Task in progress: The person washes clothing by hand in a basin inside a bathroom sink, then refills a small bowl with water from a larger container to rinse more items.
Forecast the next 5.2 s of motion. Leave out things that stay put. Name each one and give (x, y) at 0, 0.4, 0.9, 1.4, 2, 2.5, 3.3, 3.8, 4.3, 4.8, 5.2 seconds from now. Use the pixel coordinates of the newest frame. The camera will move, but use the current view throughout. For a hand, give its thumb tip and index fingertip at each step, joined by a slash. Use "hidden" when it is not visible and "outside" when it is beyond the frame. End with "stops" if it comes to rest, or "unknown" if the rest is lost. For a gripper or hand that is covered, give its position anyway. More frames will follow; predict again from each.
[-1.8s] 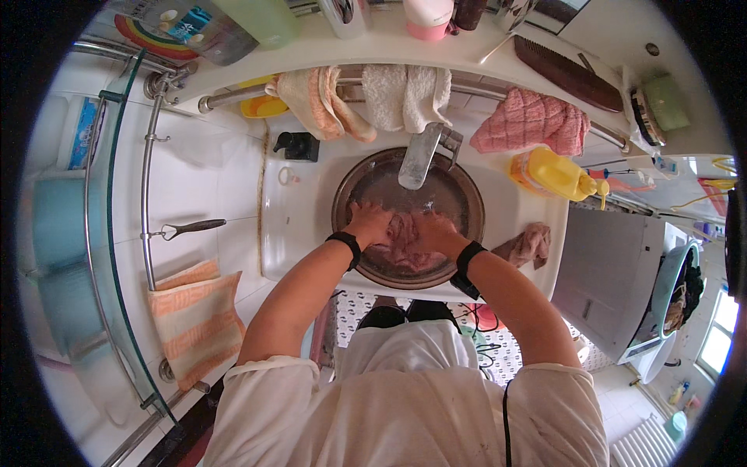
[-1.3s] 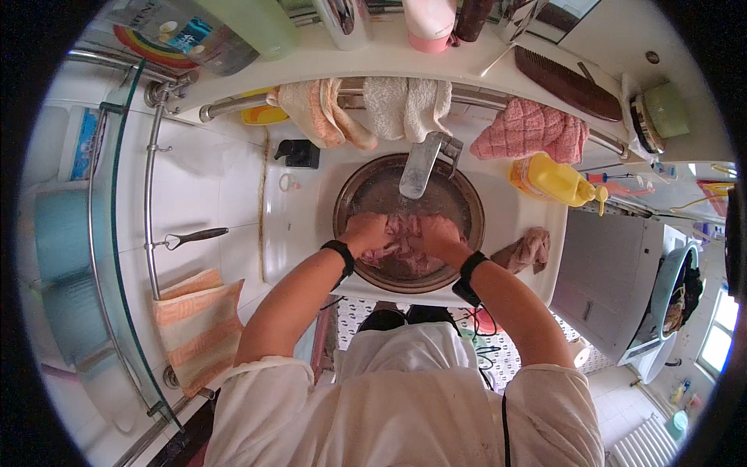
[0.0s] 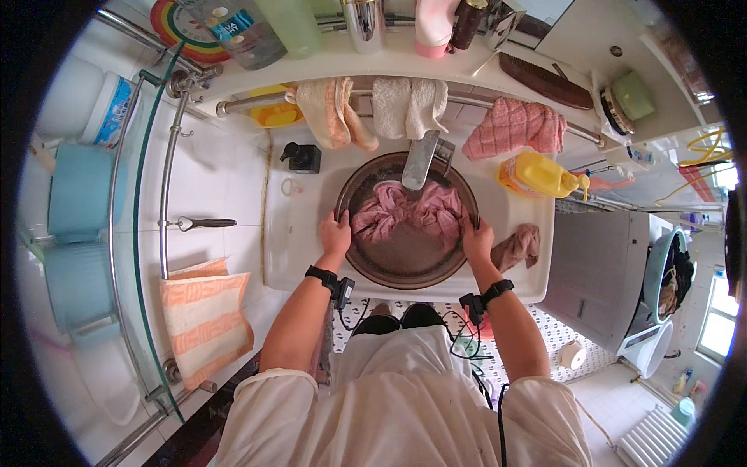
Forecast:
pink garment: (407, 210) (407, 210) (408, 204) (402, 213) (405, 209) (400, 222) (400, 222) (405, 224) (399, 234) (403, 241) (398, 236)
left hand: (347, 211)/(343, 214) (346, 214)/(341, 216) (370, 216)/(354, 190) (386, 229)/(375, 198) (385, 216)/(375, 197) (390, 235)/(387, 195) (391, 230)/(380, 207) (391, 226)/(385, 204) (383, 240)/(373, 222) (387, 260)/(392, 219) (391, 249)/(383, 237)
right hand: (467, 215)/(470, 214) (468, 219)/(471, 214) (440, 223)/(456, 198) (415, 231)/(428, 199) (429, 229)/(444, 208) (418, 246)/(422, 205) (413, 242)/(423, 205) (418, 229)/(430, 214) (429, 238)/(440, 221) (417, 250)/(415, 209) (407, 240)/(415, 226)

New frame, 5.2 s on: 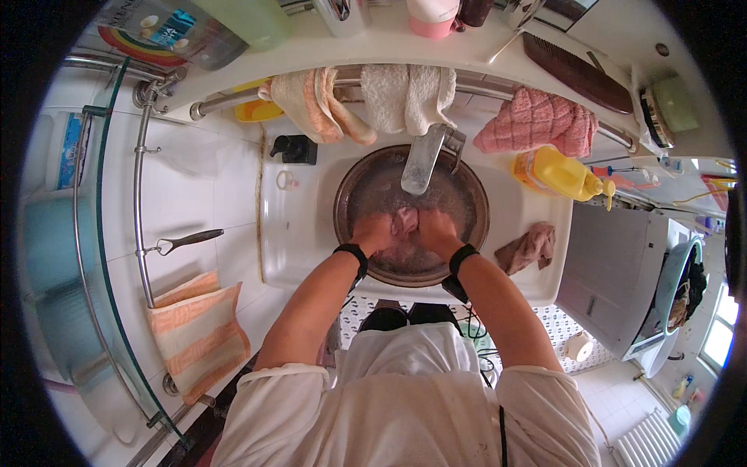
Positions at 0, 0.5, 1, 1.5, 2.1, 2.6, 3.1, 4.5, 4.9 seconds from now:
pink garment: (404, 229) (411, 218) (410, 234) (407, 239) (402, 237) (417, 211) (410, 222) stops
left hand: (397, 243)/(388, 229) (393, 226)/(372, 201) (387, 238)/(385, 194) (389, 233)/(397, 207) (392, 234)/(385, 210) (386, 231)/(374, 212) (394, 246)/(397, 193) (390, 237)/(384, 212) (395, 247)/(400, 203)
right hand: (413, 234)/(423, 219) (427, 232)/(437, 203) (436, 242)/(446, 203) (409, 253)/(415, 216) (410, 244)/(419, 218) (438, 242)/(451, 224) (433, 242)/(427, 199) (440, 239)/(449, 215) (426, 246)/(423, 207)

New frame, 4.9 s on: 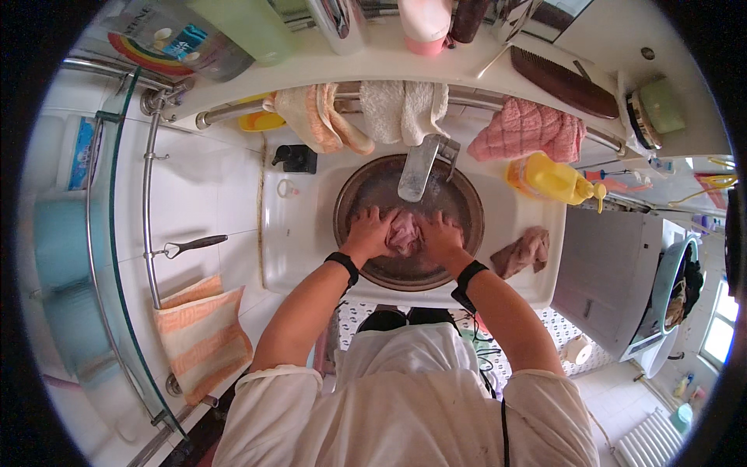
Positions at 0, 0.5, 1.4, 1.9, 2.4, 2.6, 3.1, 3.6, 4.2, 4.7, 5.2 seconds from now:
left hand: (390, 252)/(394, 209) (392, 242)/(385, 231) (385, 241)/(377, 196) (389, 244)/(392, 211) (383, 243)/(380, 236) (383, 241)/(381, 231) (392, 240)/(374, 208) (389, 250)/(388, 208) (395, 242)/(382, 220) (397, 201)/(398, 196) (398, 208)/(397, 213)
right hand: (420, 251)/(416, 213) (410, 243)/(420, 228) (434, 237)/(441, 204) (409, 246)/(414, 214) (411, 237)/(416, 229) (409, 238)/(415, 226) (425, 234)/(438, 211) (422, 246)/(421, 211) (416, 235)/(423, 216) (410, 218)/(415, 203) (402, 210)/(408, 211)

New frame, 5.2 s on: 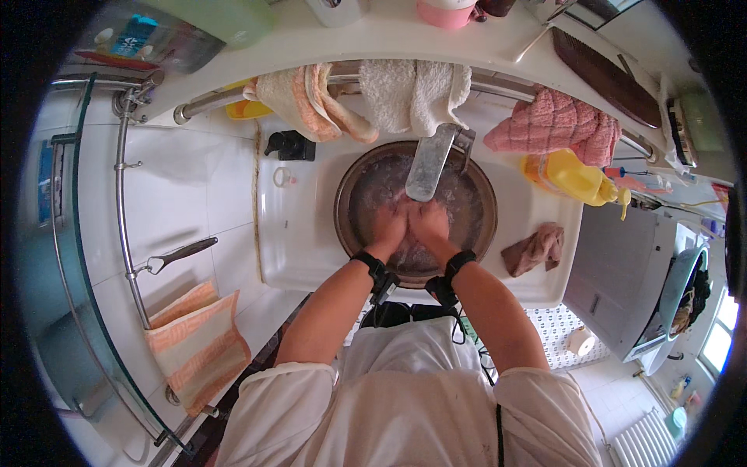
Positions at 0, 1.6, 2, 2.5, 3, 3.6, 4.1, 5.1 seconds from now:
pink garment: (407, 219) (410, 234) (409, 238) (419, 206) (410, 217) stops
left hand: (406, 198)/(405, 202) (395, 238)/(403, 205) (398, 228)/(397, 219) (399, 217)/(387, 185) (390, 236)/(394, 190) (401, 224)/(398, 211) (400, 229)/(394, 199) (396, 235)/(397, 191)
right hand: (411, 199)/(416, 200) (429, 243)/(425, 205) (426, 232)/(429, 219) (445, 220)/(456, 194) (434, 234)/(441, 191) (425, 221)/(430, 208) (421, 230)/(429, 204) (435, 241)/(435, 200)

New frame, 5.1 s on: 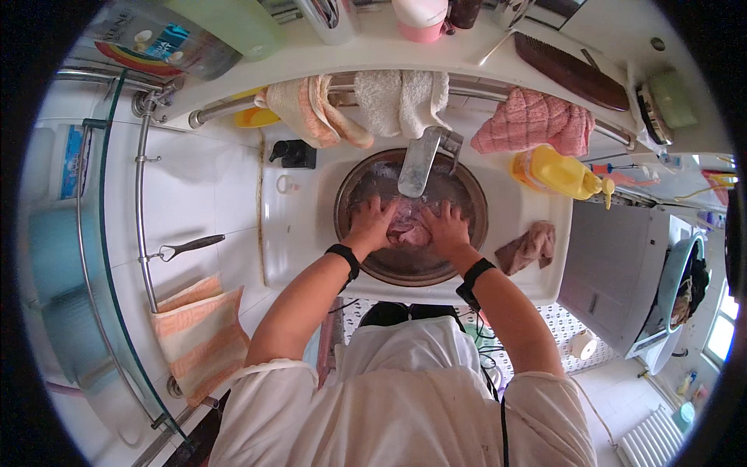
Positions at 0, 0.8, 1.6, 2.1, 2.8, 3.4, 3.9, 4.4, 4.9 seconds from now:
pink garment: (409, 225) (405, 224) (408, 213) (407, 217) (402, 220) (406, 224) (411, 232) (413, 232) (410, 209)
left hand: (393, 240)/(393, 197) (394, 237)/(389, 211) (388, 227)/(386, 189) (385, 229)/(393, 200) (390, 231)/(389, 202) (388, 233)/(377, 200) (393, 248)/(397, 206) (401, 242)/(393, 230) (391, 226)/(378, 201)
right hand: (430, 246)/(429, 206) (420, 236)/(426, 216) (433, 229)/(444, 197) (416, 229)/(416, 199) (417, 235)/(418, 205) (430, 229)/(434, 208) (419, 246)/(422, 205) (415, 245)/(425, 225) (435, 224)/(446, 191)

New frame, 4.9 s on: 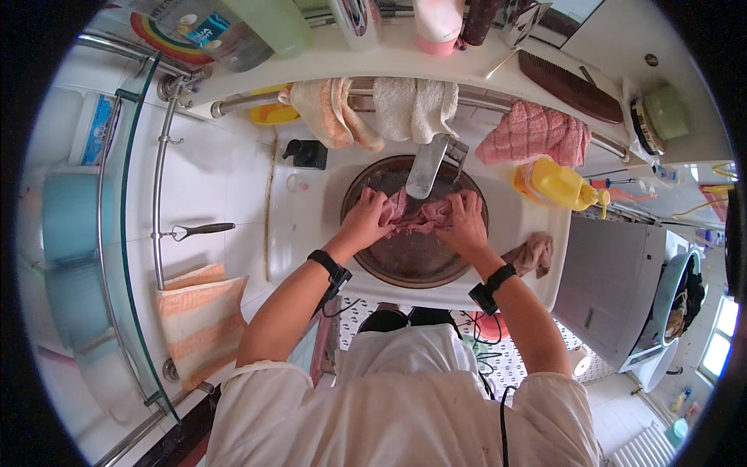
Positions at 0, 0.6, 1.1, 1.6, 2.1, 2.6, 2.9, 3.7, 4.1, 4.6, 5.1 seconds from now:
pink garment: (414, 215) (411, 227) (410, 229) (408, 227) (411, 219) (420, 224) (421, 221) (421, 229) (416, 228) (414, 223) (427, 223)
left hand: (395, 230)/(384, 205) (384, 236)/(401, 198) (391, 231)/(398, 211) (401, 230)/(392, 204) (412, 203)/(409, 190) (419, 238)/(396, 196) (414, 207)/(397, 194) (423, 209)/(424, 208) (408, 203)/(412, 209) (405, 205)/(402, 200) (443, 224)/(437, 199)
right hand: (437, 231)/(450, 199) (437, 239)/(438, 200) (418, 240)/(421, 215) (421, 225)/(430, 202) (443, 195)/(422, 188) (429, 200)/(429, 197) (442, 199)/(431, 197) (431, 206)/(430, 209) (424, 207)/(430, 208) (436, 206)/(429, 204) (441, 193)/(420, 199)

